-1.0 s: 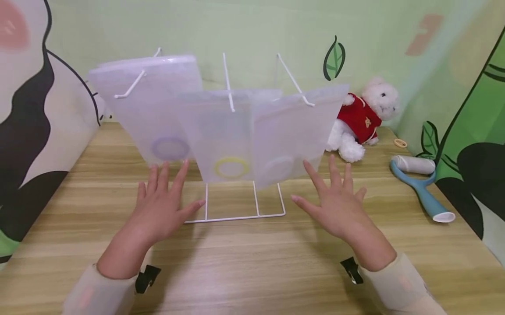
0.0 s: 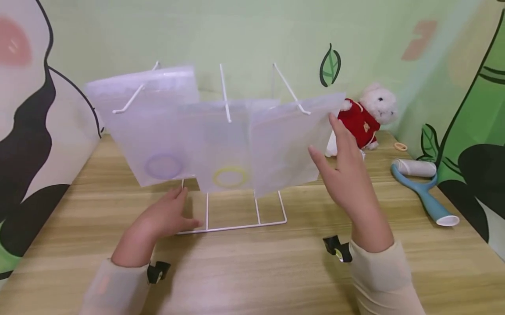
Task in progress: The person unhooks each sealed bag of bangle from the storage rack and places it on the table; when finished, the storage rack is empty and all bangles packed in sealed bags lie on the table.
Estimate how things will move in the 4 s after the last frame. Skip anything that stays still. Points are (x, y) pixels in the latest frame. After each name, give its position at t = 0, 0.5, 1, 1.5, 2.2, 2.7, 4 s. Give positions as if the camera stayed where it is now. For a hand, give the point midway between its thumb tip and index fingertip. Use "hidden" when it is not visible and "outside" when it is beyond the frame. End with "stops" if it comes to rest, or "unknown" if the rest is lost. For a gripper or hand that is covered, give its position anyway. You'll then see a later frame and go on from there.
sealed bag with white bangle: (292, 144) (292, 144) (292, 144) (295, 146) (303, 149) (305, 157) (316, 157)
left hand: (196, 201) (194, 208) (192, 211) stops
right hand: (312, 134) (327, 122) (335, 116) (335, 115) (340, 118) (346, 121) (358, 121)

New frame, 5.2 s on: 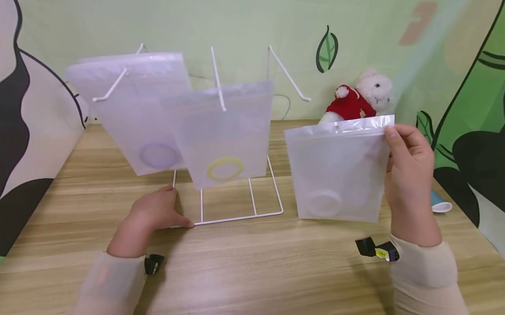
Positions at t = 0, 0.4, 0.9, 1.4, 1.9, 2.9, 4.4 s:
sealed bag with white bangle: (339, 170) (336, 168) (332, 165) (329, 166) (326, 171) (324, 177) (318, 180)
right hand: (374, 128) (370, 125) (364, 125) (357, 128) (351, 133) (345, 140) (338, 148)

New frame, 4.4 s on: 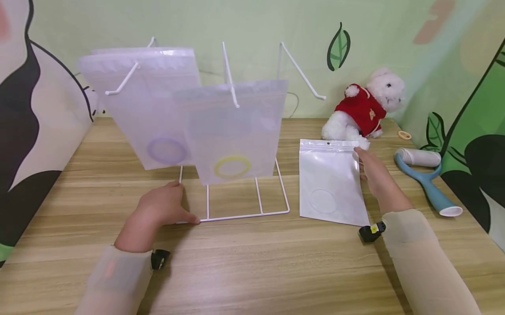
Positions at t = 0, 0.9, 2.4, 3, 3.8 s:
sealed bag with yellow bangle: (233, 131) (233, 131) (238, 136) (245, 144) (255, 159)
right hand: (346, 148) (317, 138) (274, 135) (278, 145) (282, 160)

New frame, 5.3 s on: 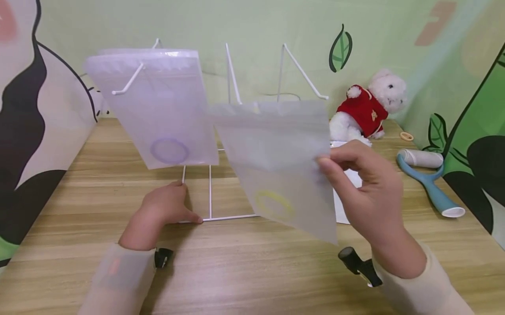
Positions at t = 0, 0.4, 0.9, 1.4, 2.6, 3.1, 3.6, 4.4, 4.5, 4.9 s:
sealed bag with yellow bangle: (280, 164) (303, 170) (322, 170) (330, 164) (347, 169) (348, 176) (344, 180) (341, 183) (339, 183) (335, 182)
right hand: (315, 161) (331, 161) (344, 161) (351, 151) (371, 147) (369, 152) (365, 157) (362, 160) (362, 160) (355, 163)

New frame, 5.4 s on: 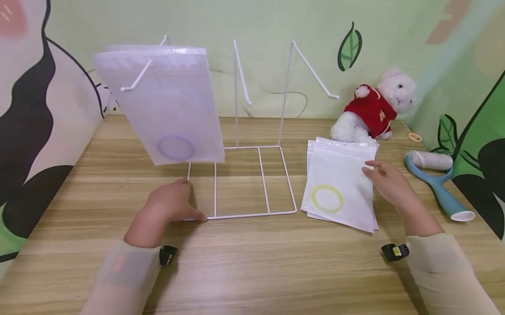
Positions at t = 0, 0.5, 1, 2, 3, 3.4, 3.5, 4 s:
sealed bag with purple bangle: (167, 107) (167, 107) (167, 107) (167, 107) (170, 106) (173, 112) (174, 113) (174, 126)
right hand: (352, 164) (322, 155) (272, 143) (222, 112) (210, 113) (209, 118) (209, 120) (206, 129)

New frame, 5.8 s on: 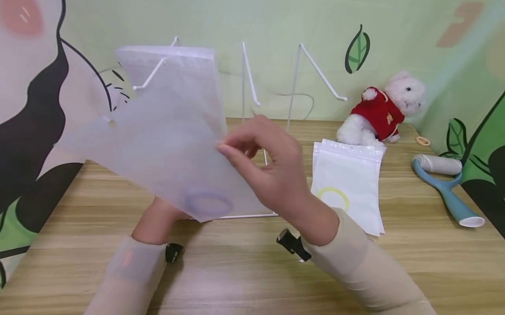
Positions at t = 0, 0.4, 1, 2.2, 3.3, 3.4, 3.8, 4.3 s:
sealed bag with purple bangle: (170, 156) (199, 149) (259, 146) (340, 169) (358, 168) (359, 171) (363, 177) (362, 181)
right hand: (224, 150) (255, 142) (309, 139) (368, 155) (386, 149) (386, 150) (386, 155) (384, 158)

